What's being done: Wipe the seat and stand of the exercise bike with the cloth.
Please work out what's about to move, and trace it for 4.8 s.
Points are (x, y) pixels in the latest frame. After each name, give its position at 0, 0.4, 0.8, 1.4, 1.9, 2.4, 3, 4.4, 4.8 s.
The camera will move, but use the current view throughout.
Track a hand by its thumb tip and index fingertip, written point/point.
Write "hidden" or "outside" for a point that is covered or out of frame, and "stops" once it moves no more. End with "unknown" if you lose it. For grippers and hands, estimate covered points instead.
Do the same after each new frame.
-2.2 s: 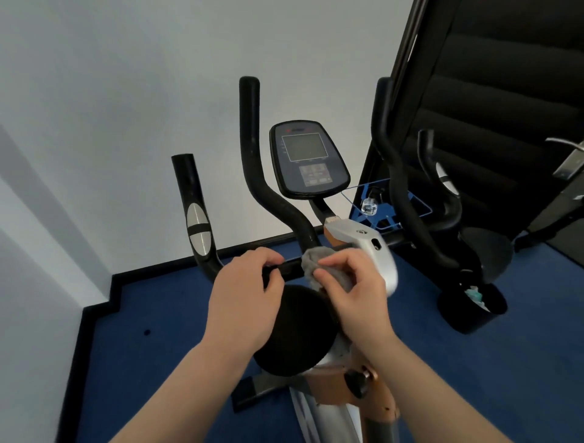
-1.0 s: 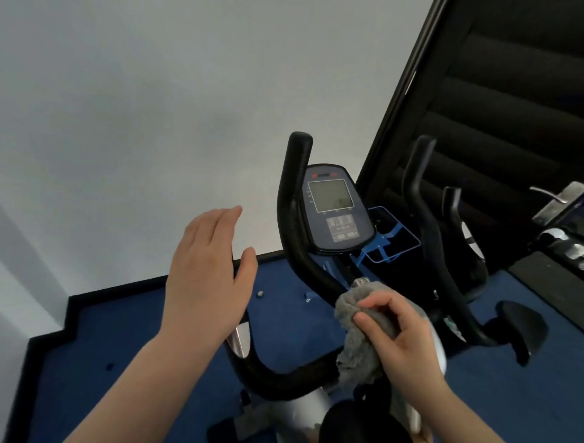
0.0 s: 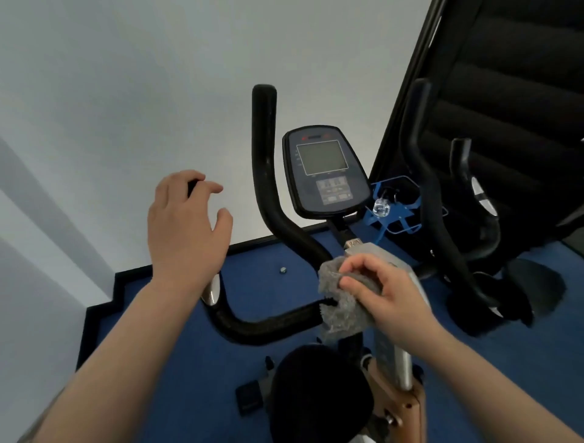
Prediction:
gray cloth: (341, 301) (319, 274) (276, 223) (271, 206) (271, 114) (280, 135) (268, 149) (300, 220) (315, 285)
left hand: (218, 209)/(216, 190) (219, 208)/(220, 192) (215, 211)/(216, 192) (221, 212)/(220, 193) (219, 213)/(221, 198) (221, 214)/(224, 201) (221, 212)/(222, 200) (220, 215)/(223, 204) (250, 225)/(253, 206)
right hand: (337, 281)/(337, 277) (315, 253)/(316, 247) (271, 188)/(270, 186) (265, 178)/(263, 176) (264, 73)/(260, 77) (283, 104)/(282, 99) (273, 127)/(274, 111) (283, 211)/(270, 204) (321, 286)/(307, 287)

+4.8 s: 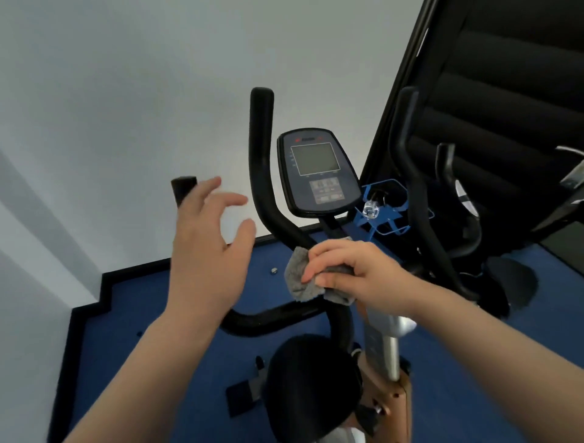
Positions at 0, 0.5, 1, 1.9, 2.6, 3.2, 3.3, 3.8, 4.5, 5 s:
gray cloth: (308, 279) (365, 358) (368, 281) (323, 275) (292, 318) (243, 328) (246, 323) (234, 326) (199, 267) (191, 236)
left hand: (248, 220)/(251, 202) (311, 310)/(298, 278) (300, 307)/(290, 285) (284, 365)/(277, 326) (287, 379)/(277, 336) (210, 358)/(191, 324) (213, 352)/(195, 316) (198, 307)/(195, 269) (178, 280)/(175, 242) (172, 256)/(173, 220)
right hand: (315, 279)/(302, 280) (355, 336)/(351, 328) (371, 281)/(357, 273) (329, 271)/(314, 269) (291, 327)/(277, 310) (227, 337)/(221, 302) (228, 335)/(228, 300) (219, 331)/(227, 308) (181, 226)/(195, 245) (175, 206)/(182, 208)

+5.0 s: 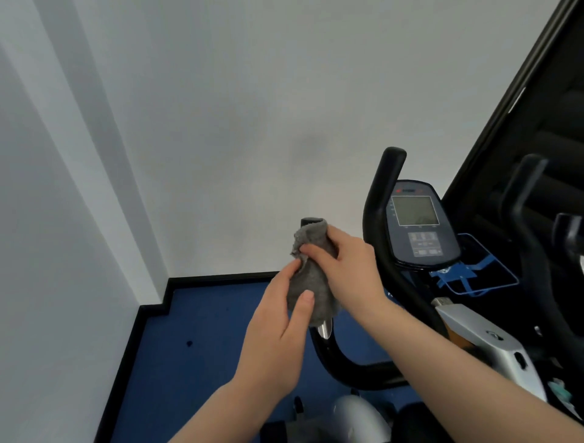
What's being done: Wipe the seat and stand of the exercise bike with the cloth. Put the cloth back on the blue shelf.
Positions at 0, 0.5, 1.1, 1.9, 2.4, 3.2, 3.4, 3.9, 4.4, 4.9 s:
gray cloth: (311, 274) (307, 258) (308, 285) (383, 368) (371, 382) outside hidden hidden hidden hidden
left hand: (307, 293)/(303, 257) (312, 302)/(301, 264) (305, 330)/(300, 297) (372, 396)/(334, 335) (361, 438)/(332, 367) outside unknown
right hand: (302, 244)/(305, 245) (293, 227)/(287, 218) (297, 246)/(302, 259) (389, 369)/(380, 373) (376, 383)/(376, 372) outside unknown

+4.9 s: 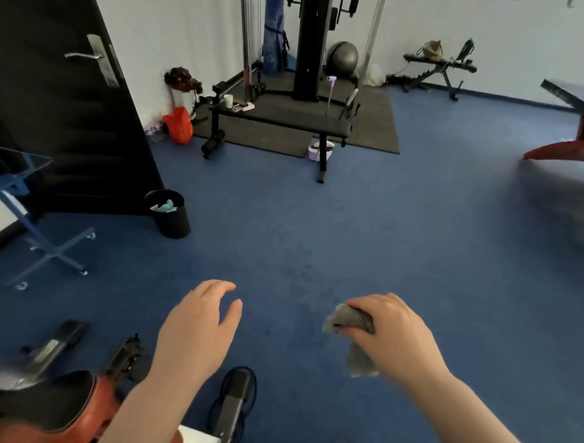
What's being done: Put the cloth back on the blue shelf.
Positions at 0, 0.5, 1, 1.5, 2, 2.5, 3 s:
gray cloth: (351, 329) (316, 188) (213, 126) (165, 103) (93, 96) (17, 104) outside
left hand: (237, 297)/(235, 282) (246, 196)/(235, 192) (161, 135)/(151, 135) (116, 110)/(107, 111) (47, 110)/(37, 113) outside outside
right hand: (339, 324)/(342, 316) (309, 186)/(309, 184) (206, 125)/(203, 122) (159, 103)/(156, 100) (86, 96)/(83, 96) (10, 105)/(8, 104) outside

